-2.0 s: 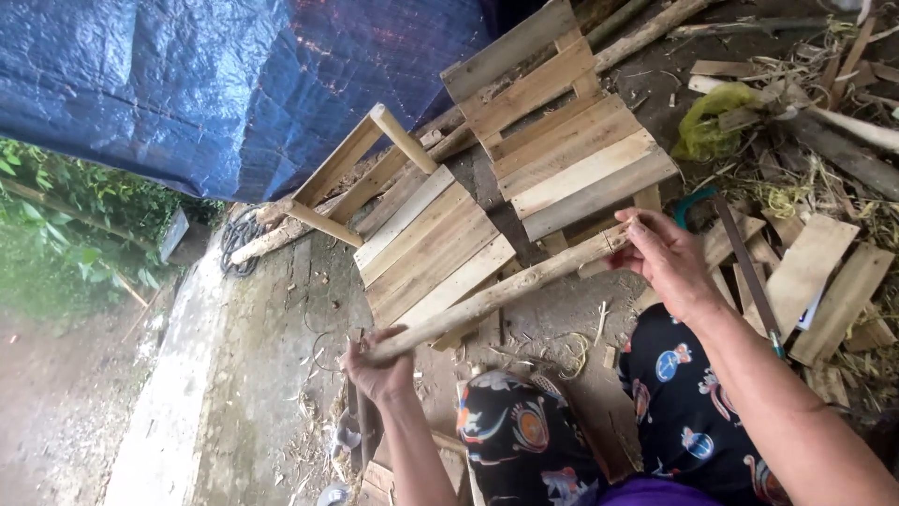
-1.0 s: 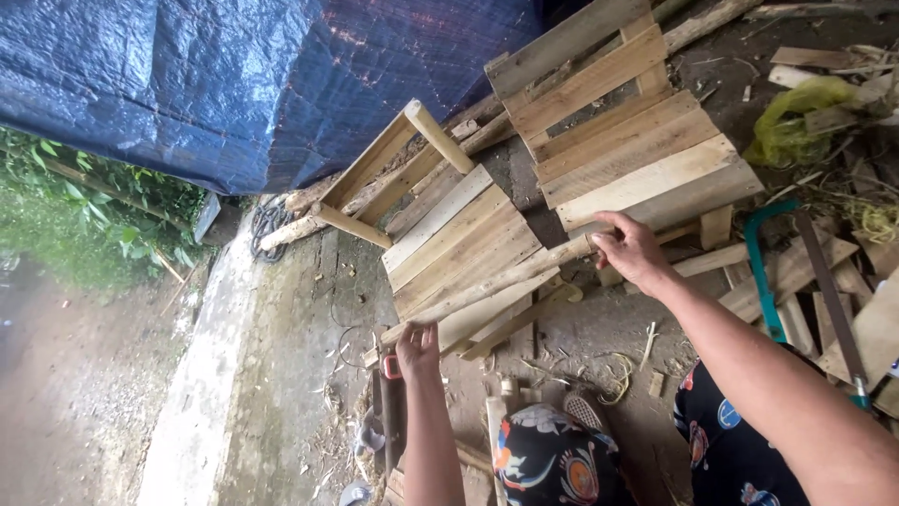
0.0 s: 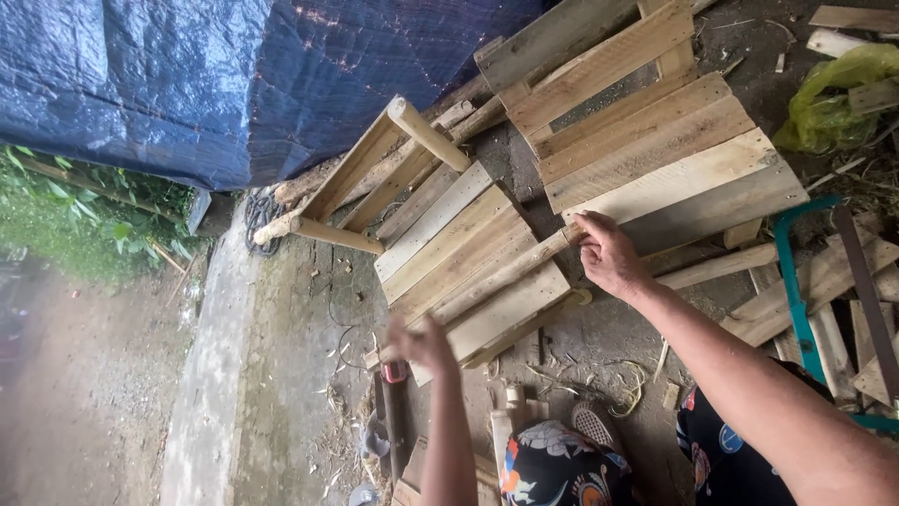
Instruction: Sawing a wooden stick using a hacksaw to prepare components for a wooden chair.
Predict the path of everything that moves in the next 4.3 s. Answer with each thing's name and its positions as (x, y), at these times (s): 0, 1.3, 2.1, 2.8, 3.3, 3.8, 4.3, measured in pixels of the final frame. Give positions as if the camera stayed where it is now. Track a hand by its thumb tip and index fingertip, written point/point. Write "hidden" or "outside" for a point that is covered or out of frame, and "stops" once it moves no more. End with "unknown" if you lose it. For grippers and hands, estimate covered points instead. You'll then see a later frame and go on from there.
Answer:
long round wooden stick: (475, 294) (455, 298) (468, 304) (476, 306) (474, 304) (463, 311) (461, 313)
teal hacksaw: (832, 309) (779, 301) (828, 300) outside (654, 268) (596, 281) (602, 283)
left hand: (431, 304)/(393, 307) (511, 257)/(501, 234) (536, 265)/(527, 244) (537, 269)/(535, 247) (531, 261)/(534, 249) (526, 254)/(521, 264) (527, 249)/(521, 254)
right hand: (588, 251)/(575, 212) (790, 420)/(815, 388) (891, 442)/(893, 411) outside (740, 440)/(721, 430) (671, 402)/(659, 394) (676, 391)/(687, 354)

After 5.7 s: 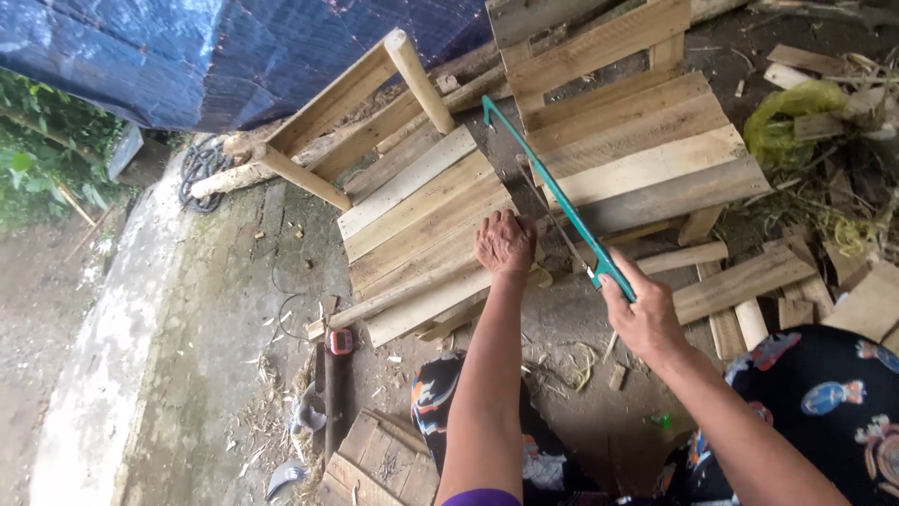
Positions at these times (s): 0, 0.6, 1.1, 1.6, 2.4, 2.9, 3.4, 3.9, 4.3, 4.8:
teal hacksaw: (551, 197) (547, 191) (616, 298) (572, 233) (596, 268) (635, 286) (617, 284) (613, 278) (570, 226) (597, 270)
right hand: (604, 282)/(604, 247) (600, 271)/(599, 246) (694, 420)/(700, 379) (628, 330)/(630, 291) (665, 387)/(667, 345) (724, 400)/(719, 360) (703, 400)/(703, 359) (693, 394)/(694, 348) (625, 315)/(624, 280) (660, 372)/(656, 337)

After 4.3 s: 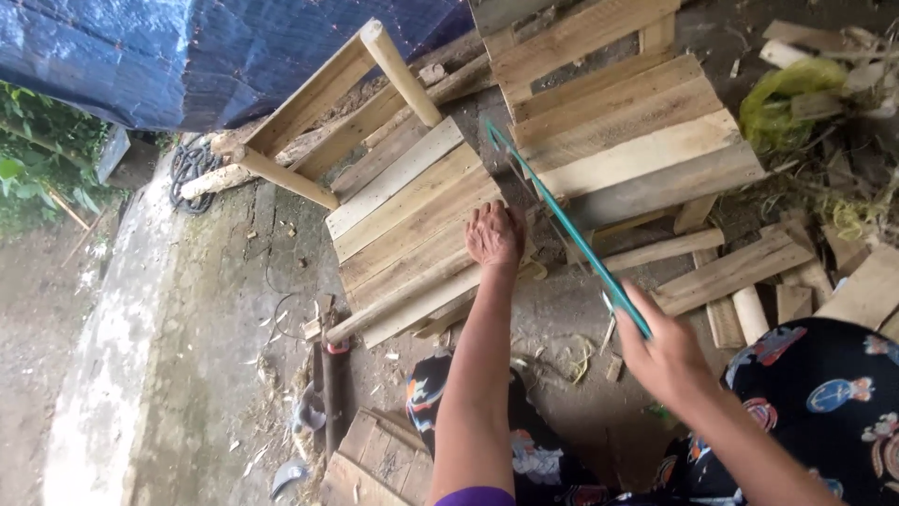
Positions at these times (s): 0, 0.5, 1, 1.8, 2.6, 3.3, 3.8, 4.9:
teal hacksaw: (560, 225) (589, 270) (531, 177) (526, 181) (561, 217) (552, 210) (534, 180) (598, 260)
left hand: (509, 208)/(504, 213) (508, 212)/(507, 220) (512, 210)/(506, 222) (506, 209)/(501, 215) (513, 205)/(509, 216) (513, 208)/(509, 220) (513, 211)/(505, 215) (525, 225)/(521, 225)
right hand: (618, 316)/(617, 281) (655, 375)/(651, 339) (586, 253)/(580, 226) (581, 267)/(571, 240) (605, 314)/(609, 286) (602, 309)/(603, 281) (586, 264)/(581, 239) (670, 367)/(675, 328)

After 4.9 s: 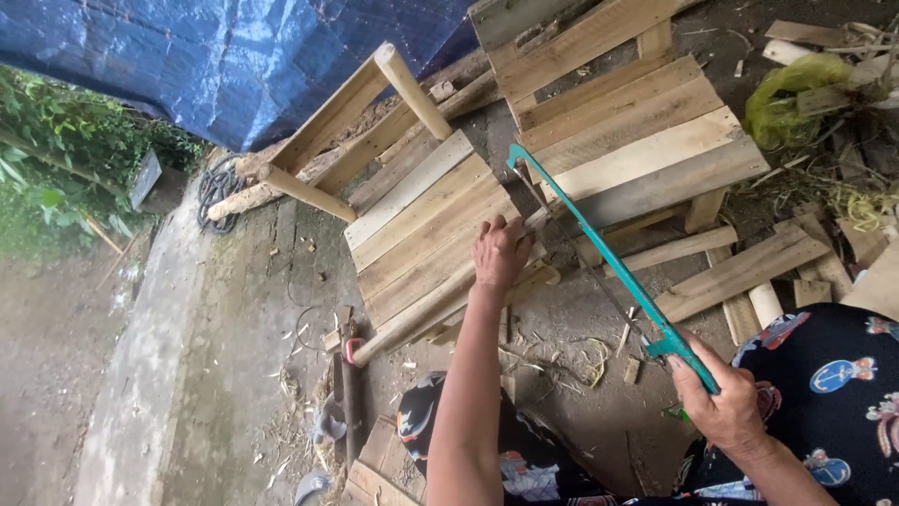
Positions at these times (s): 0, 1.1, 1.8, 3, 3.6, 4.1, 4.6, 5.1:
teal hacksaw: (597, 264) (602, 274) (606, 287) (616, 291) (604, 300) (544, 225) (616, 304) (571, 257)
left hand: (527, 234)/(523, 235) (527, 243)/(526, 224) (539, 238)/(525, 228) (540, 238)/(527, 228) (517, 223)/(506, 236) (512, 229)/(505, 241) stops
right hand: (674, 367)/(676, 329) (676, 381)/(669, 347) (682, 398)/(678, 358) (698, 406)/(695, 367) (697, 415)/(694, 375) (611, 302)/(603, 290) (706, 424)/(707, 383) (639, 352)/(630, 319)

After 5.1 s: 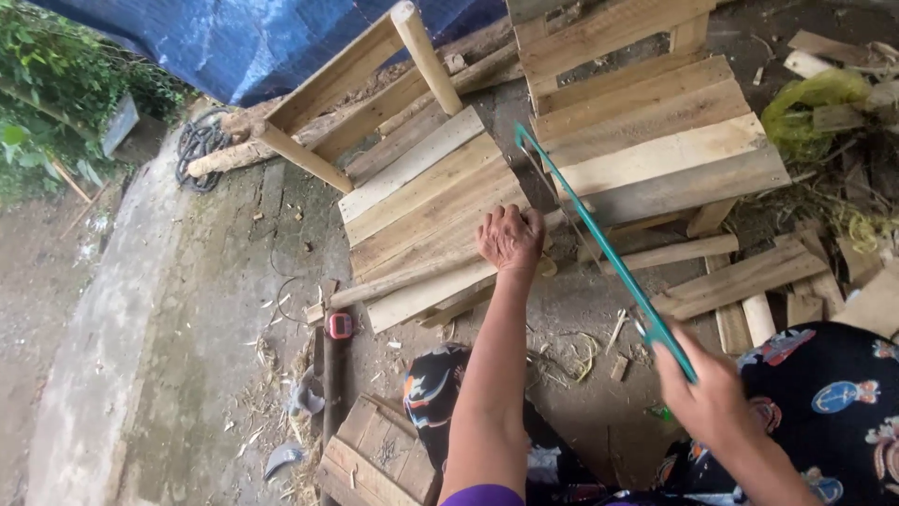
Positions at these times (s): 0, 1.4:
teal hacksaw: (594, 246) (570, 197)
right hand: (656, 349)/(650, 315) (623, 292)/(614, 296)

